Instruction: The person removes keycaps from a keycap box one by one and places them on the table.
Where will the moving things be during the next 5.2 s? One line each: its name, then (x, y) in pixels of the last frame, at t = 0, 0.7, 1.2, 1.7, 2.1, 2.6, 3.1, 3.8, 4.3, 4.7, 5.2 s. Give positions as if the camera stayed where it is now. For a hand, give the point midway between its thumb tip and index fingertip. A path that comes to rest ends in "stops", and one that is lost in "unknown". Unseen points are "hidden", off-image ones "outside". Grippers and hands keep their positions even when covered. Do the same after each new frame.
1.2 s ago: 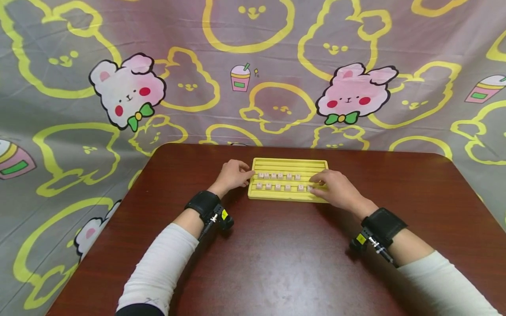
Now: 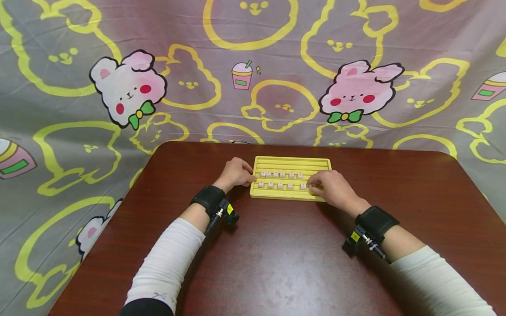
white keycap: (310, 186) (310, 186) (308, 185) (300, 187) (290, 189) (272, 194) (256, 201) (246, 206) stops
right hand: (295, 187) (295, 185) (293, 185) (284, 188) (275, 190) (257, 193) (243, 200) (233, 205) stops

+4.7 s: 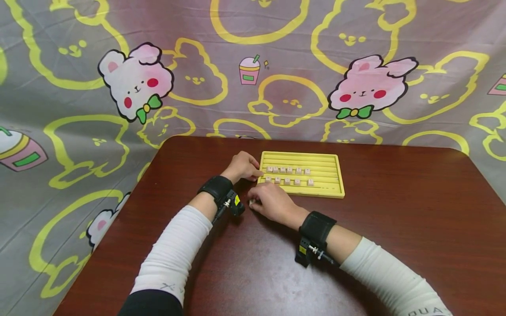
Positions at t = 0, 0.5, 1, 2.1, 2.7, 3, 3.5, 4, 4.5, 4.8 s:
right hand: (239, 200) (238, 200) (242, 200) (282, 181) (290, 181) (292, 183) (296, 183) (295, 183) (293, 181) (291, 181)

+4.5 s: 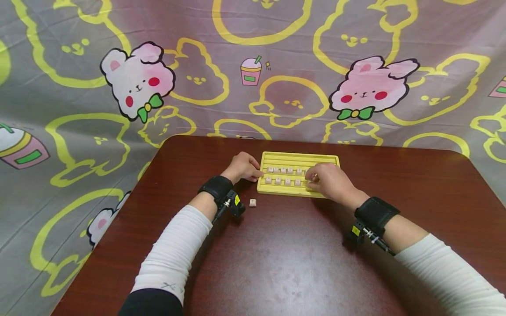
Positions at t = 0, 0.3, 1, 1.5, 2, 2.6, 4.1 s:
white keycap: (309, 183) (307, 182) (297, 185) (289, 189) (281, 194) (271, 198) (266, 202)
right hand: (294, 181) (292, 182) (282, 186) (274, 189) (266, 193) (257, 198) (249, 202)

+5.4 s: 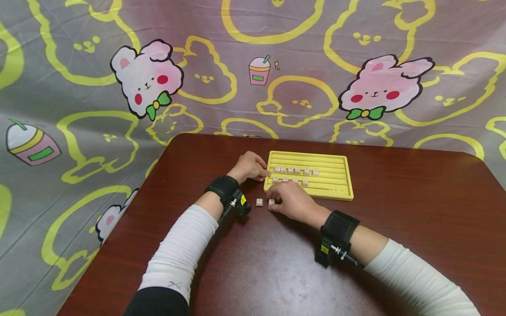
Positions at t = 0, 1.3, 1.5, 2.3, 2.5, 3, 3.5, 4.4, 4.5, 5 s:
right hand: (255, 202) (287, 182) (291, 181) (290, 183) (290, 183) (289, 182) (289, 182) stops

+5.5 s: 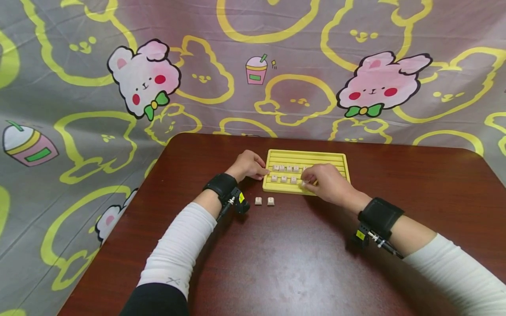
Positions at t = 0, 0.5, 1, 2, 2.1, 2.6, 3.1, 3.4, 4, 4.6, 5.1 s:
white keycap: (303, 183) (299, 188) (295, 193) (287, 201) stops
right hand: (289, 182) (285, 187) (281, 192) (272, 200) (272, 200) unknown

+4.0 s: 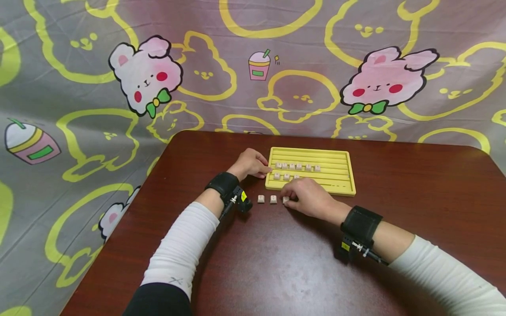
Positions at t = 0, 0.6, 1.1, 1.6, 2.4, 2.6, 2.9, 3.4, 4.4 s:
right hand: (270, 199) (272, 198) (286, 186) (292, 180) (283, 176) stops

